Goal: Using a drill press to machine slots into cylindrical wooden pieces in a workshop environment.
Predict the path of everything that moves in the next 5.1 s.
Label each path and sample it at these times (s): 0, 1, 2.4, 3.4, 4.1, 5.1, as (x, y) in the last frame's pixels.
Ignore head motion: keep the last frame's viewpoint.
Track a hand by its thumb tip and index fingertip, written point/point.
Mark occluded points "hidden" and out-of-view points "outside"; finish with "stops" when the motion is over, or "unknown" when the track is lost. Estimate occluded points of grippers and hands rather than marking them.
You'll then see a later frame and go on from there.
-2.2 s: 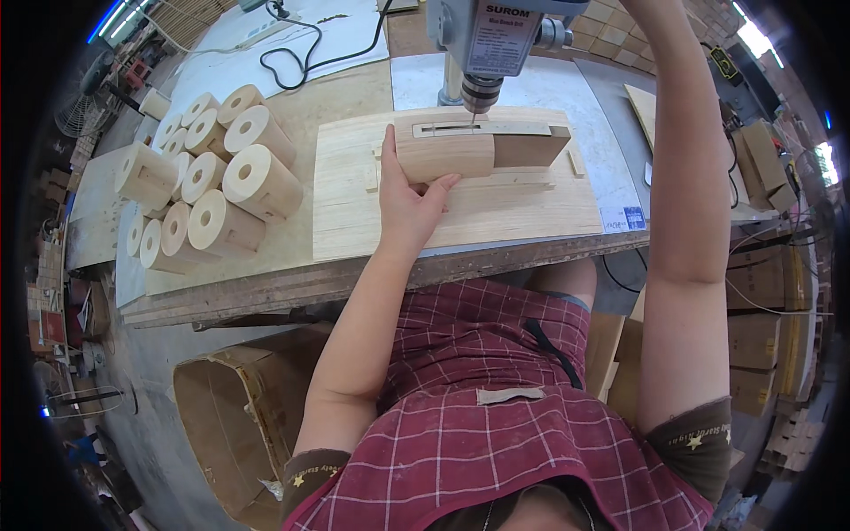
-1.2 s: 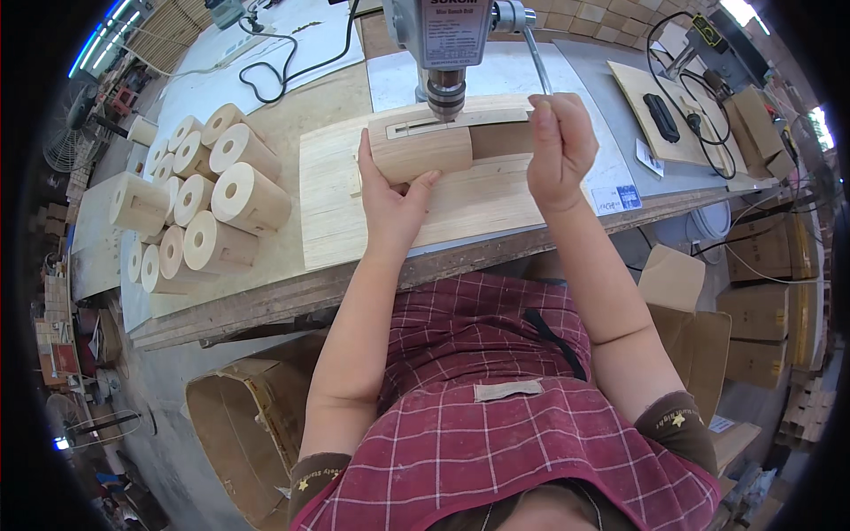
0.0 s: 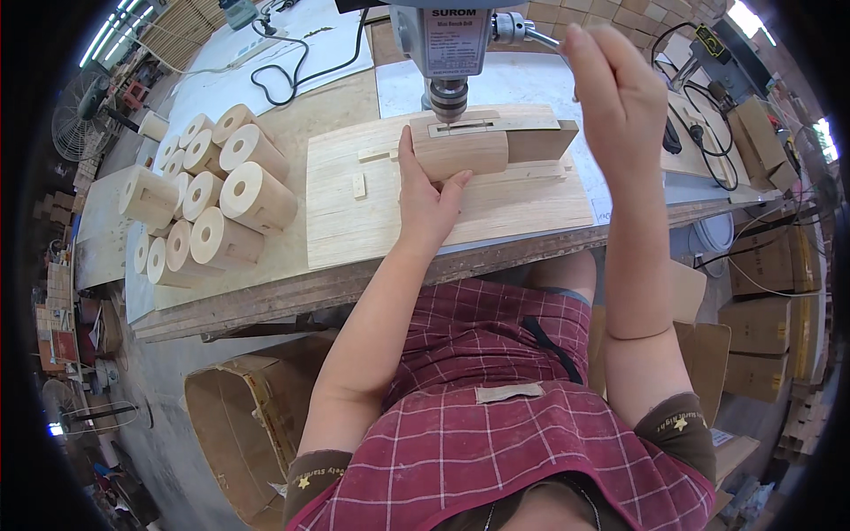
wooden cylinder: (460, 150) (459, 148) (378, 218) (446, 233) (442, 150) (428, 157)
wooden jig with slotted metal guide: (533, 141) (530, 142) (565, 205) (532, 222) (515, 138) (504, 143)
drill press feed lever: (546, 40) (543, 54) hidden hidden hidden (547, 5)
left hand: (464, 175)/(406, 131) (463, 176)/(406, 134) (355, 221)/(314, 172) (371, 211)/(380, 195) (436, 180)/(386, 131) (432, 182)/(372, 136)
right hand: (570, 36)/(562, 54) (554, 80)/(557, 84) (601, 180)/(590, 170) (553, 220)/(553, 198) (517, 146)/(526, 106) outside

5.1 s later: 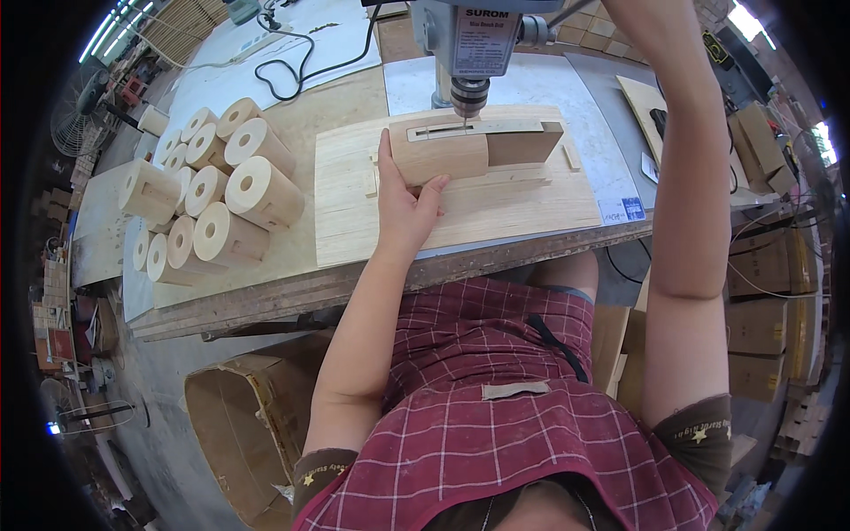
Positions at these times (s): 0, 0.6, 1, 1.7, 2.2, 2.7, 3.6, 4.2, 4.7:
wooden cylinder: (440, 155) (438, 154) (437, 152) (472, 150) (471, 150) (470, 148) (471, 149) (396, 215) (395, 225)
wooden jig with slotted metal guide: (515, 143) (514, 145) (511, 144) (544, 143) (538, 145) (520, 141) (543, 142) (580, 199) (553, 211)
drill press feed lever: (570, 12) (559, 68) (554, 75) (577, 21) (564, 66) (550, 74) hidden hidden hidden
left hand: (443, 180)/(383, 133) (442, 179)/(385, 132) (441, 179)/(382, 132) (471, 173)/(415, 123) (474, 178)/(420, 134) (472, 173)/(415, 126) (461, 180)/(414, 122) (371, 220)/(336, 176) (347, 201)/(343, 191)
right hand: outside (563, 103)/(559, 98) (551, 114)/(548, 113) outside/(604, 8) (568, 98)/(569, 106) (537, 119)/(543, 117) (566, 27)/(566, 25) (615, 179)/(613, 161) (593, 206)/(599, 179)

